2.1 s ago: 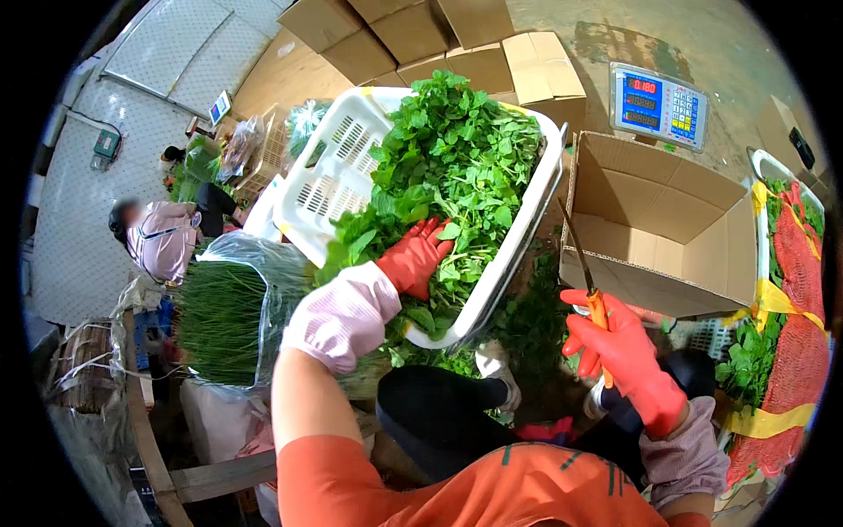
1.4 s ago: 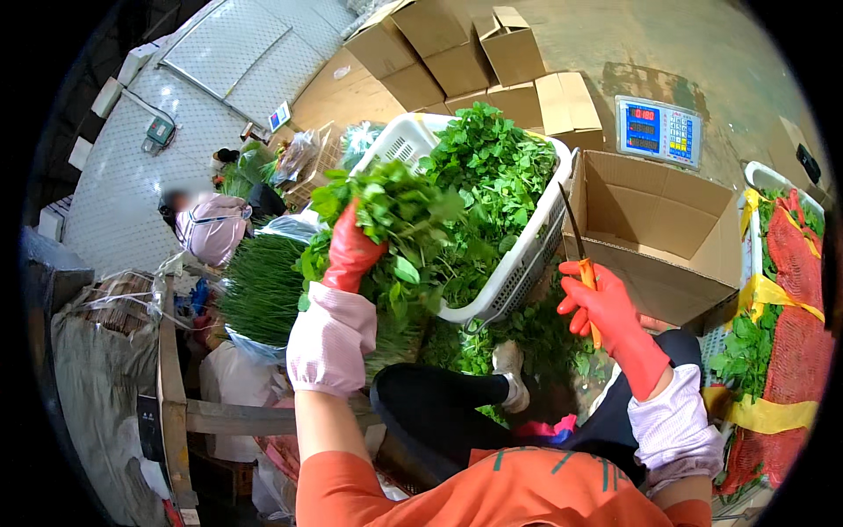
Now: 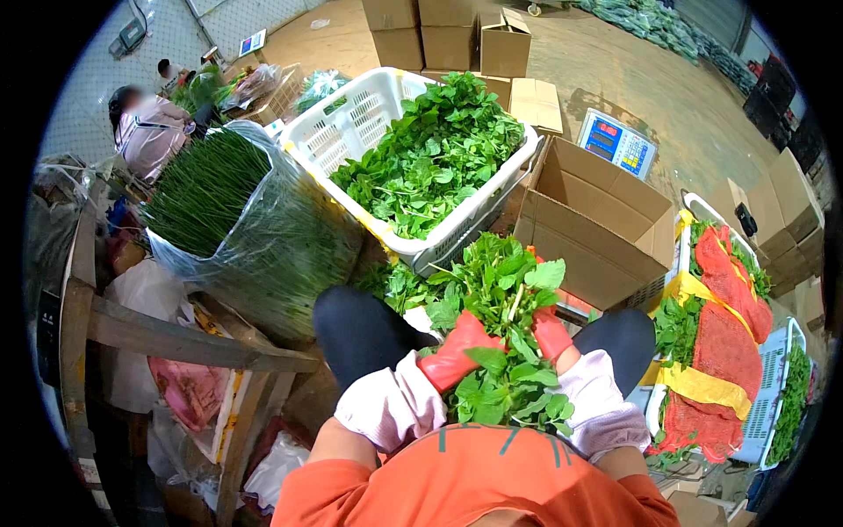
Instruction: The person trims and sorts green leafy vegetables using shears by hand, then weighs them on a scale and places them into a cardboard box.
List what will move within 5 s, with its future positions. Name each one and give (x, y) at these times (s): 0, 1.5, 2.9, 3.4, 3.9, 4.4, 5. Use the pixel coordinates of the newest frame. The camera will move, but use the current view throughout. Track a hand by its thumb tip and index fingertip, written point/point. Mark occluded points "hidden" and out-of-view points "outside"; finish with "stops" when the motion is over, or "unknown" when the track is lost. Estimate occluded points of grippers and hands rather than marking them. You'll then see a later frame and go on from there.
orange-handled knife: (532, 253) (572, 244) (507, 240) (510, 280) (516, 273) (513, 284) (517, 306)
bunch of leafy greens: (503, 336) hidden (487, 329) (472, 320) (490, 331) hidden hidden
right hand: (529, 294)/(517, 289) (549, 243)/(547, 230) (516, 276)/(509, 266) (497, 322)/(519, 254) (499, 302)/(509, 274) (496, 307)/(512, 279) (543, 311)/(533, 296)

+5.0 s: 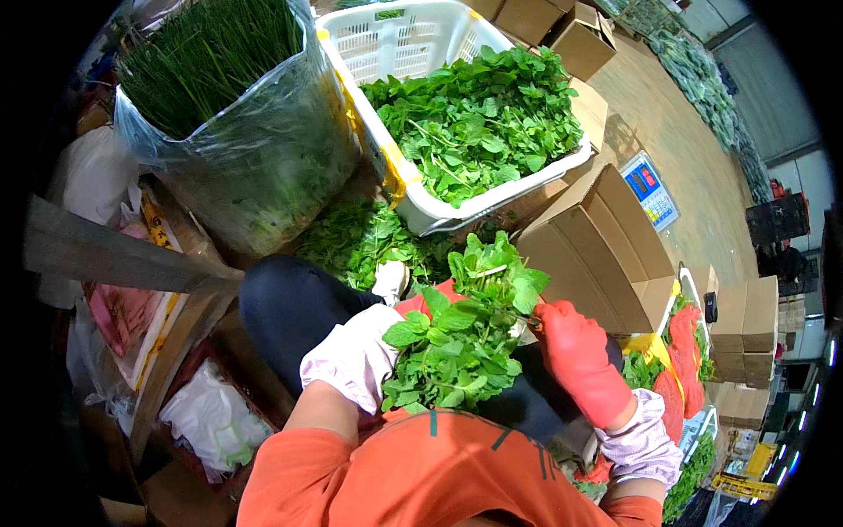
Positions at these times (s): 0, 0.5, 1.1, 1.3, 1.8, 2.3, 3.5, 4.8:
orange-handled knife: (524, 316) (507, 308) (507, 299) (507, 296) (530, 292) hidden (499, 319) (525, 327)
right hand: (548, 331)/(545, 314) (538, 315)/(536, 320) (520, 300)/(521, 303) (532, 308)/(533, 310) (543, 320)/(544, 317) (516, 323)/(512, 314) (506, 311)/(509, 334) (540, 362)/(540, 354)

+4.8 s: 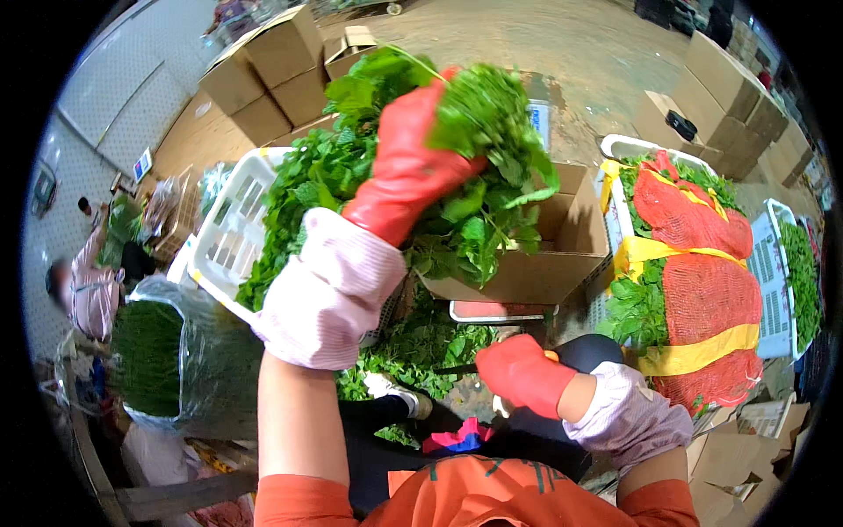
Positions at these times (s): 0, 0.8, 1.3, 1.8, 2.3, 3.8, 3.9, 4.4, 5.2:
orange-handled knife: (468, 369) (544, 376) (480, 361) (459, 358) (462, 352) (444, 339) (439, 334) (335, 239) (262, 267)
bunch of leafy greens: (454, 165) (493, 253) (471, 228) stops
bunch of leafy greens: hidden hidden (329, 181) (329, 181) (355, 179) (245, 220) (218, 230) (228, 313) (256, 311)
left hand: (492, 149)/(473, 74) (522, 274)/(530, 239) (311, 176)/(312, 169) (322, 210)/(332, 180) (370, 184)/(376, 178) (242, 229)/(230, 219) (219, 248)/(215, 234) (218, 301)/(236, 270) (258, 297)/(261, 286)
right hand: (508, 385)/(503, 378) (488, 377)/(495, 370) (500, 365)/(513, 357) (473, 362)/(485, 352) (470, 356)/(488, 348) (455, 345)/(468, 332) (446, 337)/(461, 322) (308, 271)/(312, 247) (263, 293)/(260, 276)

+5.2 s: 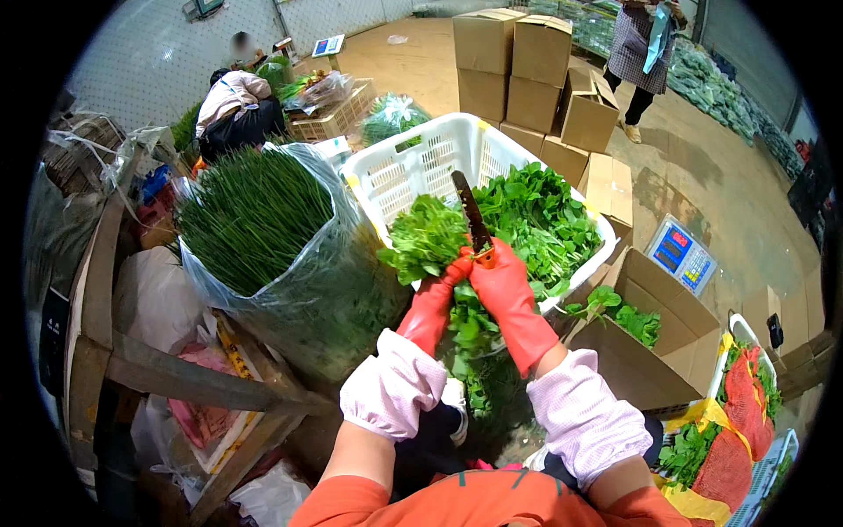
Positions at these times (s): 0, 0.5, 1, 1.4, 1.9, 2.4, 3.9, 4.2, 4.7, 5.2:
orange-handled knife: (479, 237) (533, 263) (562, 254) (525, 272) (545, 327) (576, 314) (547, 399) (546, 411) (550, 423) (545, 422)
bunch of leafy greens: (445, 270) (437, 265) (447, 272) (490, 317) (496, 335) (522, 389) (520, 421) (512, 428) (511, 445) (515, 450)
left hand: (466, 262)/(461, 251) (411, 247)/(421, 243) (429, 267)/(450, 256) (495, 287)/(513, 287) (499, 315)/(507, 307) (540, 402)/(543, 379) (535, 422)/(518, 414) (522, 424)/(503, 418) (519, 431)/(535, 413) (528, 451)/(548, 432)
right hand: (464, 259)/(468, 243) (522, 286)/(531, 272) (538, 275)/(547, 269) (509, 304)/(517, 288) (525, 342)/(535, 326) (552, 331)/(557, 314) (571, 409)/(573, 404) (562, 424)/(563, 425) (559, 428)/(560, 426) (549, 429)/(550, 424)

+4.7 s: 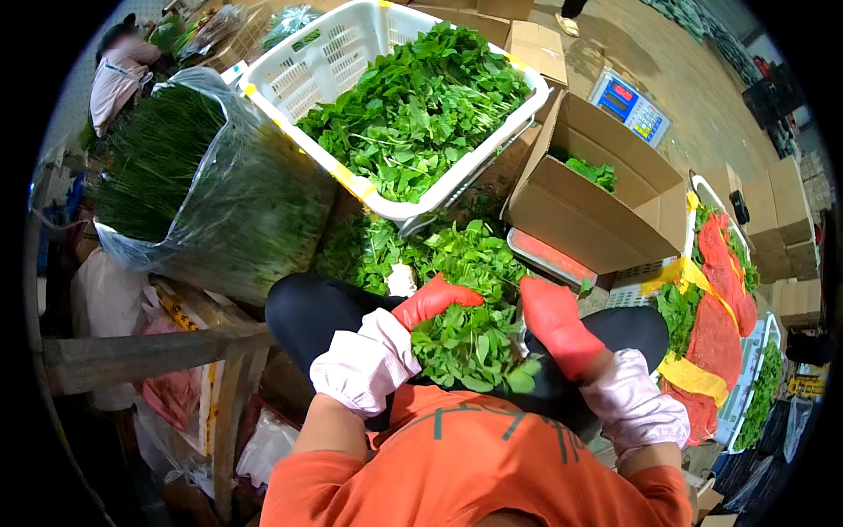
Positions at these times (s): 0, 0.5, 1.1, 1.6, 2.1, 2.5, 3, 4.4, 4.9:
orange-handled knife: (514, 292) (508, 292) (501, 292) (502, 299) (508, 316) (521, 257) (563, 257) (655, 312) (652, 312)
bunch of leafy greens: (474, 323) (480, 328) (476, 342) (477, 344) (481, 346) (479, 328) (483, 308) (601, 195) (590, 199)
left hand: (480, 305)/(494, 283) (496, 327)/(514, 303) (494, 315)/(469, 310) (492, 317)/(467, 304) (492, 318)/(474, 301) (485, 315)/(473, 299) (482, 299)/(482, 262) (603, 218)/(605, 197) (576, 213)/(609, 190)
right hand: (526, 297)/(526, 295) (516, 301)/(515, 294) (525, 303)/(525, 296) (520, 308)/(522, 303) (528, 314)/(531, 309) (507, 276)/(514, 276) (532, 269)/(534, 254) (685, 294)/(680, 276) (676, 282)/(654, 277)

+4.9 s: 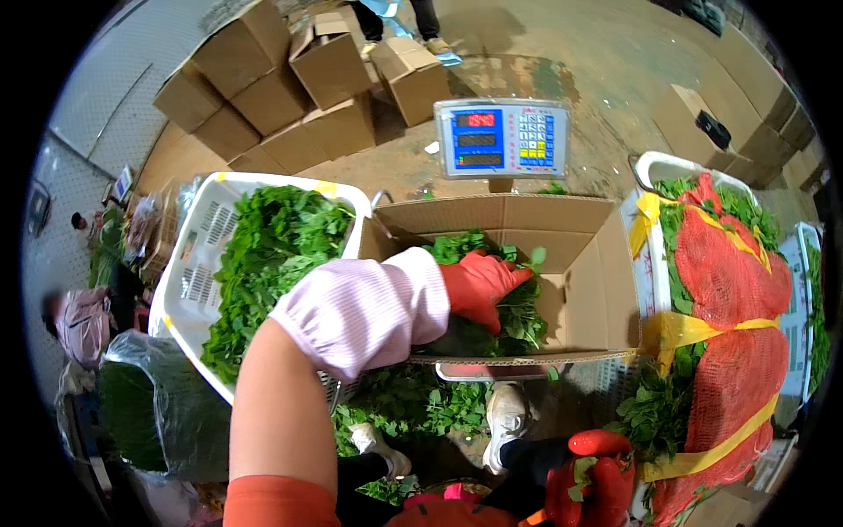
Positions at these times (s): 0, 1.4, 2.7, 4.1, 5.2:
orange-handled knife: (540, 516) (456, 449) (339, 435) (383, 447) hidden
bunch of leafy greens: (501, 300) (444, 302) stops
bunch of leafy greens: hidden (271, 339) (304, 465) (352, 465) (376, 499)
left hand: (489, 327)/(529, 266) (281, 352)/(293, 328) (304, 462)/(313, 446) (328, 436)/(352, 421) (382, 500)/(392, 475)
right hand: (600, 452)/(571, 439) (419, 467)/(423, 446) (329, 465)/(336, 423) (369, 476)/(367, 442) (418, 469)/(415, 459)

